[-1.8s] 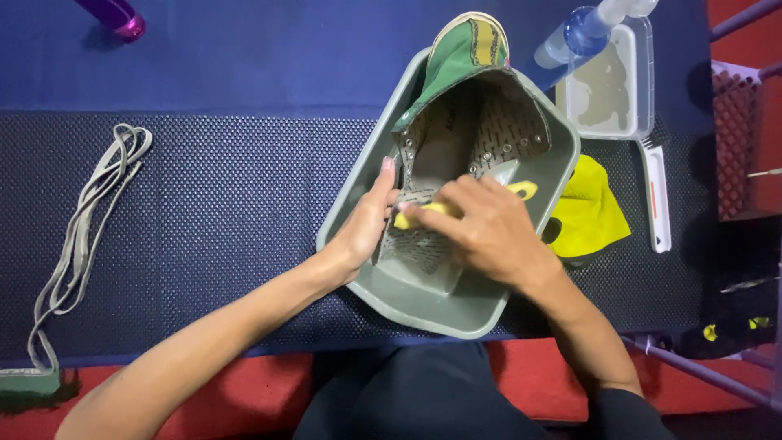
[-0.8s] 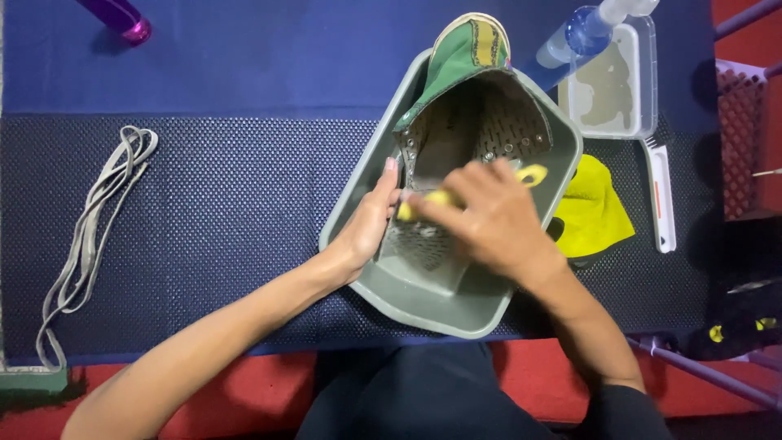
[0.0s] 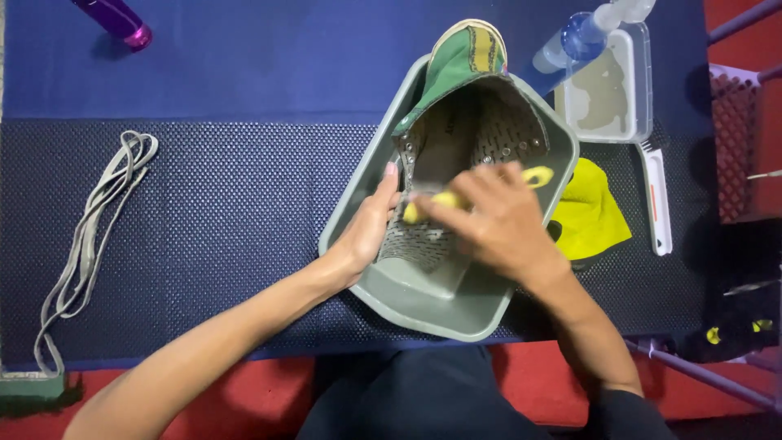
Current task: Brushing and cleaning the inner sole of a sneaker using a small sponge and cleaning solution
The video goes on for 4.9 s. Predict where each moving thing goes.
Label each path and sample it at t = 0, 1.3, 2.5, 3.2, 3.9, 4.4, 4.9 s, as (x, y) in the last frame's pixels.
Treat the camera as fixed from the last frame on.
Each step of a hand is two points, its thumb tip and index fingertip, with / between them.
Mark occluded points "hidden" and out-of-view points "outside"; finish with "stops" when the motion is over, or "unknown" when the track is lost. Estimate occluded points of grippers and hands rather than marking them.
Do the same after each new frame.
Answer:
yellow cleaning brush: (477, 194) (480, 205) (480, 211) (466, 214) (484, 208) (492, 214) (472, 228)
left hand: (396, 161)/(407, 193) (409, 158)/(408, 190) (406, 162)/(412, 196) (411, 151)/(427, 194) (400, 162)/(405, 194) (416, 167)/(408, 189) (419, 163)/(409, 188)
right hand: (446, 202)/(424, 203) (457, 211)/(430, 209) (464, 213)/(437, 210) (447, 215)/(421, 212) (464, 210)/(439, 205) (465, 213)/(441, 198) (443, 233)/(423, 227)

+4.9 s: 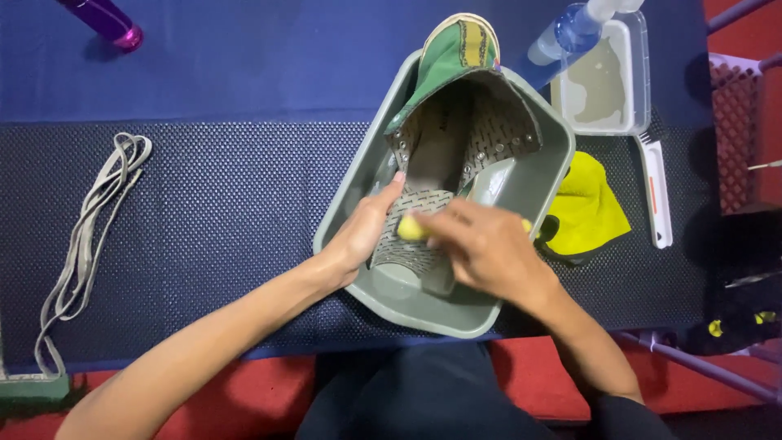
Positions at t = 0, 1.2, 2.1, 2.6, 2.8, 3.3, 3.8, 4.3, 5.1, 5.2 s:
yellow cleaning brush: (464, 226) (495, 221) (511, 228) (489, 215) (488, 217) (475, 220) (468, 219) (462, 218) (513, 221) (511, 221)
left hand: (408, 163)/(401, 187) (418, 180)/(406, 202) (404, 223)/(403, 210) (416, 237)/(430, 218) (415, 235)/(425, 215) (411, 234)/(423, 213) (414, 235)/(428, 224) (409, 239)/(422, 227) (413, 231)/(394, 198) (415, 233)/(419, 208)
right hand: (436, 232)/(416, 227) (475, 223)/(436, 214) (476, 232)/(445, 218) (467, 214)/(444, 188) (467, 215)/(444, 190) (446, 214)/(431, 192) (444, 212)/(427, 184) (437, 209)/(429, 177) (508, 238)/(512, 205) (506, 236)/(496, 210)

